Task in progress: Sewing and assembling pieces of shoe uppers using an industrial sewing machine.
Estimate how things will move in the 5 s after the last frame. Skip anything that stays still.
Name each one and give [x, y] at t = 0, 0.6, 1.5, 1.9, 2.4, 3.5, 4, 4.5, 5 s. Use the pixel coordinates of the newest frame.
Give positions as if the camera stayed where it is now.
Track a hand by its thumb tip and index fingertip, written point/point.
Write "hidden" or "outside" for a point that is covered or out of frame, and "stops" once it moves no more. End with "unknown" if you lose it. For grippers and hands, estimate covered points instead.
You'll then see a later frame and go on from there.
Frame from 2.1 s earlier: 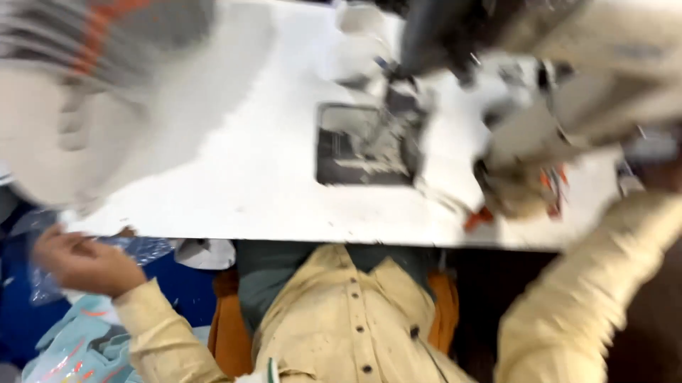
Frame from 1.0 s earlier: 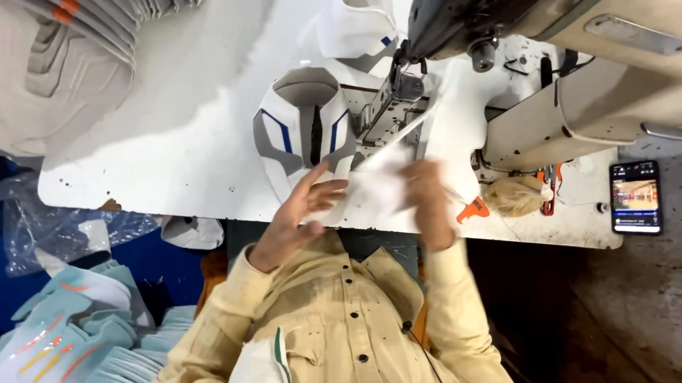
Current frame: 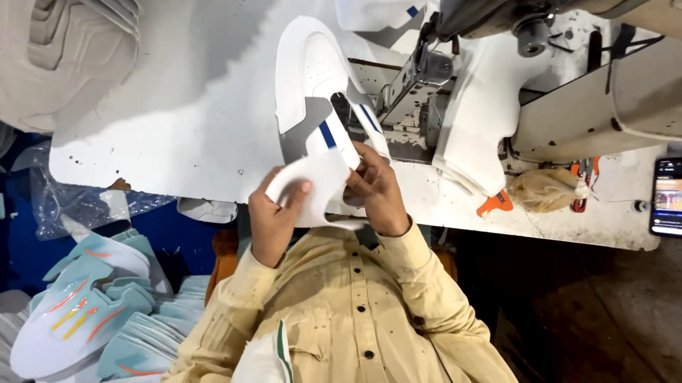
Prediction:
white shoe upper with grey panels and blue stripes: [322, 106] [316, 108] [409, 9] outside outside outside [362, 14] [350, 58] [355, 78]
white collar lining piece: [318, 186] [327, 189] [375, 149] [355, 129] [348, 127] [356, 133] [375, 128] [407, 128] [388, 101]
left hand: [310, 182]/[304, 172] [317, 184]/[311, 172] [379, 102]/[389, 45] [376, 81]/[379, 54] [371, 83]/[379, 56] [371, 77]/[372, 51] [380, 92]/[374, 58] [395, 80]/[382, 51] [393, 201]/[407, 138]
right hand: [344, 172]/[345, 145] [345, 167]/[338, 149] [414, 89]/[447, 55] outside outside [402, 154]/[386, 125] [405, 145]/[398, 133] [443, 131]/[444, 131] [417, 177]/[425, 142]

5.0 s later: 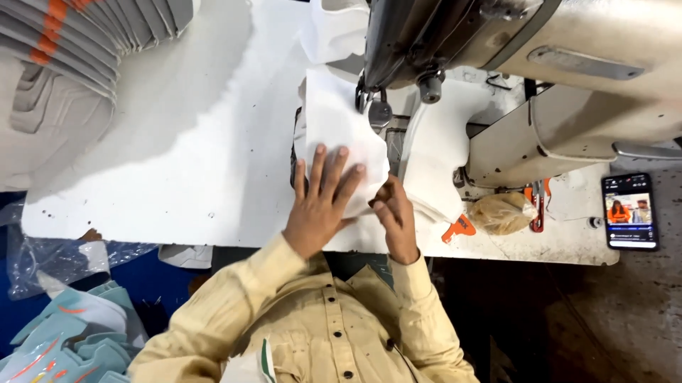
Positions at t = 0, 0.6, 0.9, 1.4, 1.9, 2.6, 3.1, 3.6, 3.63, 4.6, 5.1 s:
white shoe upper with grey panels and blue stripes: [302, 122] [345, 178] [343, 179] [300, 137] [310, 150] hidden hidden hidden hidden hidden [301, 119]
white collar lining piece: [341, 138] [327, 127] [329, 126] [343, 135] [333, 90] [330, 105] [331, 97] [322, 107] [322, 107] [336, 98] [337, 86]
left hand: [357, 227]/[359, 169] [336, 165]/[324, 153] [338, 165]/[328, 141] [340, 193]/[360, 167] [321, 115]/[328, 101] [320, 157]/[334, 138] [324, 147]/[341, 128] [337, 160]/[348, 147] [341, 162]/[350, 149] [357, 154]/[360, 136] [348, 133]/[349, 124]
right hand: [374, 203]/[379, 172] [389, 170]/[371, 185] [380, 158]/[356, 164] [368, 170]/[358, 174] [343, 126]/[309, 129] [353, 144]/[337, 150] [334, 156]/[335, 141] [345, 179]/[356, 158] [349, 178]/[359, 159] [368, 165]/[370, 133] [333, 166]/[329, 155]

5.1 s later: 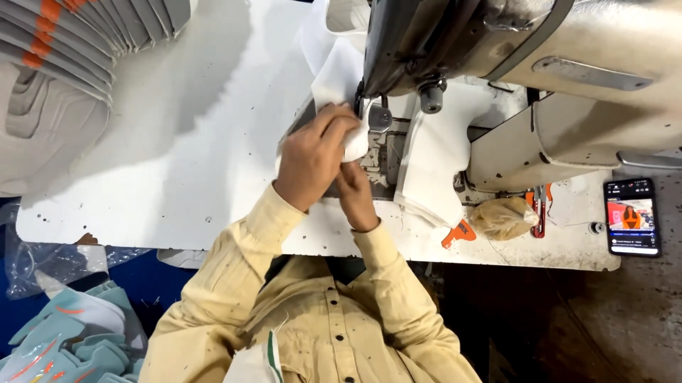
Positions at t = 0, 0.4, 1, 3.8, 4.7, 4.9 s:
white shoe upper with grey panels and blue stripes: [304, 122] [300, 116] [297, 98] [355, 82] stops
white collar lining piece: [339, 90] [337, 90] [327, 70] hidden hidden hidden
white shoe upper with grey panels and blue stripes: hidden hidden hidden outside [269, 188] [269, 188]
left hand: [350, 138]/[351, 129] [345, 140]/[346, 135] [354, 118]/[341, 117] [20, 183]/outside [354, 254]/[351, 235] [421, 231]/[430, 209]
right hand: [335, 170]/[331, 159] [336, 156]/[335, 164] [335, 133]/[330, 130] unknown

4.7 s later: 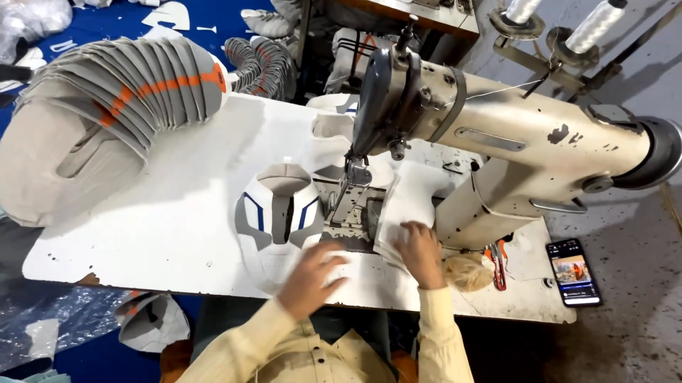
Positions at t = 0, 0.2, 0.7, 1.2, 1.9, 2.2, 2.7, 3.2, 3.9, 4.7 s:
white shoe upper with grey panels and blue stripes: [280, 226] [280, 226] [280, 226] [280, 226] [253, 222] [266, 218] [259, 215] [259, 218] [262, 205] [273, 192]
white collar lining piece: [410, 207] [410, 206] [407, 214] [330, 337] [302, 318] [274, 282] [274, 279] [276, 279] [276, 268] [292, 255]
left hand: [346, 280]/[344, 263] [400, 267]/[406, 248] [394, 226]/[395, 226] [304, 300]/[310, 298] [292, 302]/[288, 298] [264, 265]/[258, 269] [263, 271]/[254, 269] [265, 274]/[256, 273] [269, 252]/[266, 242] [285, 235]/[276, 215]
right hand: [396, 242]/[405, 227] [402, 259]/[407, 242] [407, 247]/[409, 240] [386, 228]/[391, 216] [270, 248]/[269, 230] [288, 268]/[283, 238] [285, 267]/[281, 236] [286, 270]/[280, 238] [296, 266]/[288, 236] [304, 233]/[301, 228]

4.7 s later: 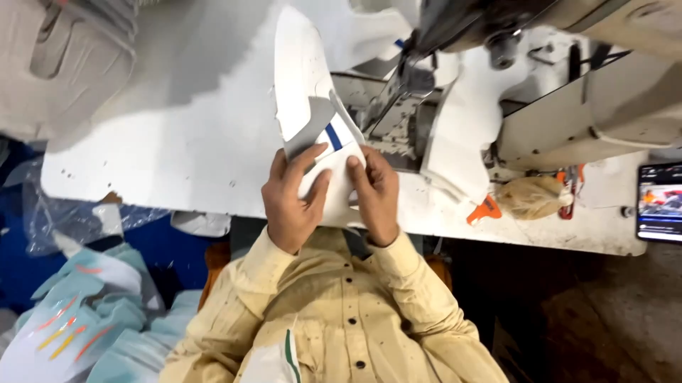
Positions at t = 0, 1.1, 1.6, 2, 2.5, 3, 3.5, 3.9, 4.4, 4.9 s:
white shoe upper with grey panels and blue stripes: [309, 101] outside outside outside [389, 1] [348, 73] [344, 95] [341, 112] [385, 167] [338, 114]
white collar lining piece: [336, 186] [354, 140] [348, 143] [348, 136] [348, 138] [394, 154] [388, 124] [385, 114] [375, 94] [380, 113]
left hand: [328, 169]/[315, 141] [380, 86]/[385, 73] [386, 77]/[391, 65] [382, 85]/[384, 74] [383, 73]/[380, 67] [384, 108]/[381, 92] [378, 63]/[368, 36] [394, 199]/[404, 149] [377, 144]/[368, 118] [387, 182]/[404, 160]
right hand: [351, 159]/[347, 148] outside [659, 163]/outside [673, 159]/outside [389, 148]/[381, 124] [431, 151]/[435, 150] [418, 140]/[430, 127] [433, 169]/[419, 151] [441, 150]/[409, 159] [418, 141]/[408, 158]

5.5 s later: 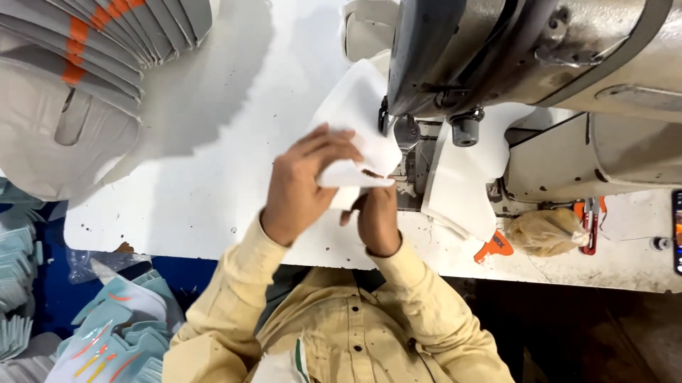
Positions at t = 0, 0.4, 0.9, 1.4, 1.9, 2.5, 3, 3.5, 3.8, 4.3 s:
white shoe upper with grey panels and blue stripes: [346, 197] [322, 152] hidden hidden hidden [332, 192] [326, 169] [319, 146] [320, 133] [315, 123]
white collar lining piece: [354, 122] [349, 102] [347, 135] [348, 128] [343, 129] [351, 141] [363, 116] [363, 112] [362, 97] [351, 85]
left hand: [352, 172]/[357, 155] [334, 132]/[349, 103] [348, 200]/[361, 183] [345, 183]/[358, 167] [339, 191]/[362, 174] [392, 205]/[397, 190] [368, 179]/[375, 152] [367, 172]/[370, 162] [372, 161]/[372, 150] [372, 148]/[363, 141]
right hand: [375, 168]/[350, 167] [366, 137]/[336, 133] [385, 151]/[371, 166] [348, 189]/[353, 179] [362, 190]/[366, 171] [407, 185]/[405, 172] [386, 181]/[390, 161] [365, 178]/[362, 163] [372, 164]/[354, 162] [375, 163]/[363, 149]

